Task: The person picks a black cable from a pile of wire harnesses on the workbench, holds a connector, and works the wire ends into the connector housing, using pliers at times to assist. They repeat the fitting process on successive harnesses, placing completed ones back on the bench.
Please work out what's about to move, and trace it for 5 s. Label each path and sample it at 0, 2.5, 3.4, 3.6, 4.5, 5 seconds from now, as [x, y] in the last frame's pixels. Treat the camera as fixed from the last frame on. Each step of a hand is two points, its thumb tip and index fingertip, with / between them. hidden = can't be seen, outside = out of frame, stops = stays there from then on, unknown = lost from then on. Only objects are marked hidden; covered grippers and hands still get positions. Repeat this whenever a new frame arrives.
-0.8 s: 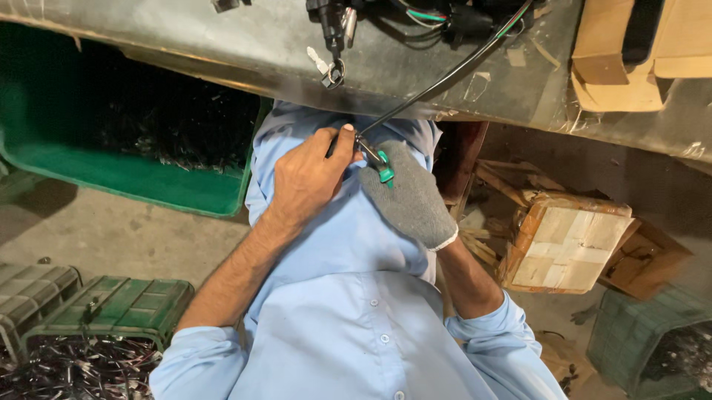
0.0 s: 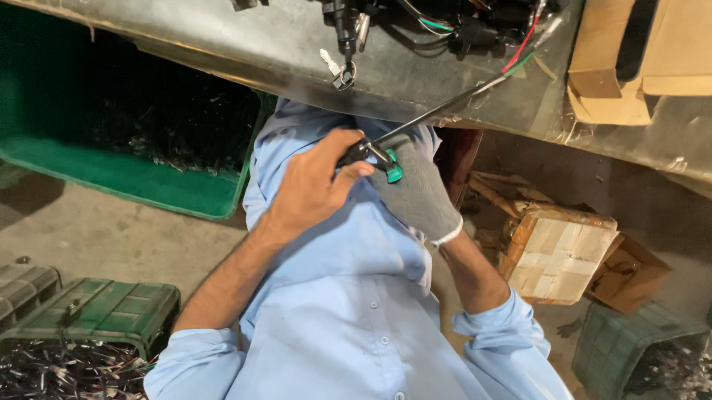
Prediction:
green-handled pliers: [389, 164] [428, 75] stops
black wire harness: hidden hidden [306, 131] [306, 132] [378, 175] [372, 118]
right hand: [369, 172]/[380, 154] [652, 71]/[702, 28] [394, 158]/[391, 137] [392, 159]/[387, 139] [383, 188]/[384, 174] [377, 176]/[384, 147]

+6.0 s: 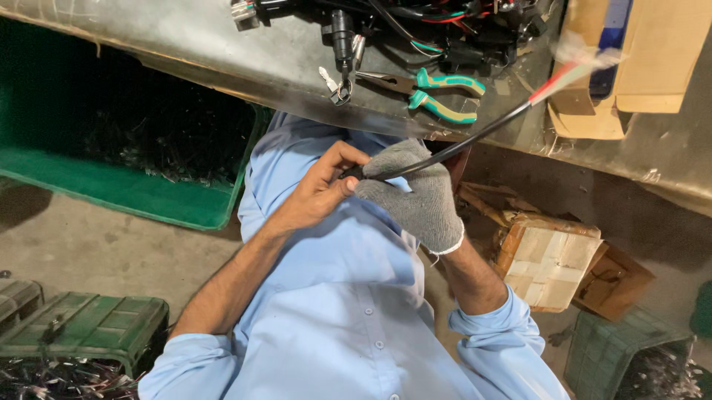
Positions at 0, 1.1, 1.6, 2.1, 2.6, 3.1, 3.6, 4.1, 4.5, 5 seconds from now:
green-handled pliers: [419, 91] [420, 148] [425, 167] [379, 173] [384, 177] [373, 183] [359, 169] [376, 178] [409, 140] [419, 89]
black wire harness: [451, 152] [423, 82] [445, 115] [435, 122] [420, 119] [415, 106] [418, 108] [426, 113] [148, 132] hidden
left hand: [365, 180]/[371, 162] [361, 164]/[338, 112] [372, 192]/[361, 158] [366, 207]/[353, 174] [360, 193]/[345, 160] [355, 172]/[343, 145] [349, 165]/[335, 132] [362, 174]/[348, 145] [265, 141]/[231, 127] unknown
right hand: [361, 187]/[373, 169] [408, 124]/[433, 109] [394, 153]/[387, 152] [365, 175]/[369, 151] [370, 189]/[374, 165] [356, 190]/[373, 181] [341, 177]/[349, 159] [357, 189]/[363, 167] [389, 143]/[405, 115] [397, 98]/[424, 77]

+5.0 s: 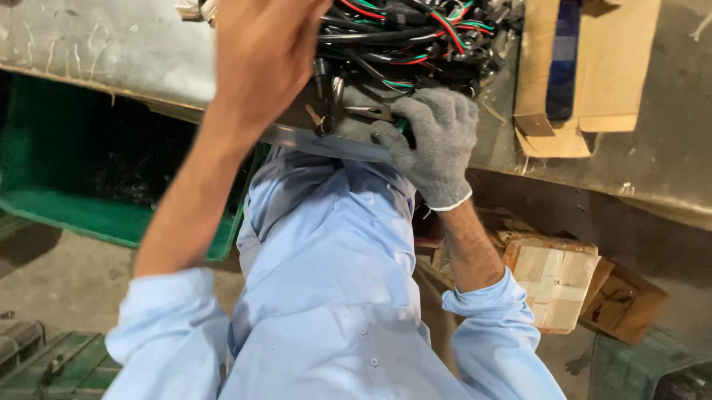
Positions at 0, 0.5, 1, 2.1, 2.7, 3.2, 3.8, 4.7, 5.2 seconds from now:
green-handled pliers: [396, 120] [404, 119] [404, 119] [404, 119] [404, 119] [404, 119] [406, 146] [392, 209] [445, 130]
black wire harness: hidden hidden [357, 203] [426, 168] [427, 152] [430, 150] [422, 154] [437, 181] [432, 152]
right hand: [377, 129]/[398, 110] [484, 128]/[538, 108] [378, 206]/[375, 191] [357, 188]/[353, 178] [350, 204]/[358, 192] [370, 199]/[374, 183] [400, 153]/[414, 128] [370, 222]/[371, 204] [419, 136]/[430, 119]

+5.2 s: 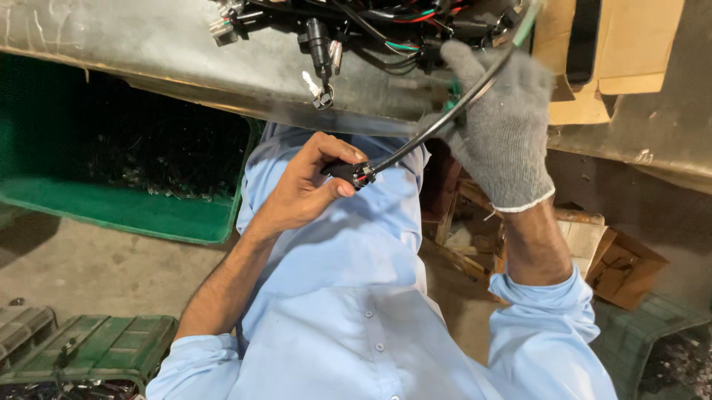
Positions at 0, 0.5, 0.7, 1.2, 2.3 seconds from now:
green-handled pliers: [454, 98] [461, 82] [461, 82] [461, 82] [370, 185]
black wire harness: [439, 123] [440, 110] [462, 138] [444, 126] [423, 115]
left hand: [352, 191]/[350, 161] [367, 181]/[366, 158] [367, 182]/[373, 163] [368, 183]/[371, 162] [354, 193]/[343, 160]
right hand: [425, 106]/[438, 85] [373, 172]/[383, 156] [368, 188]/[380, 168] [377, 177]/[382, 162] [349, 189]/[358, 162]

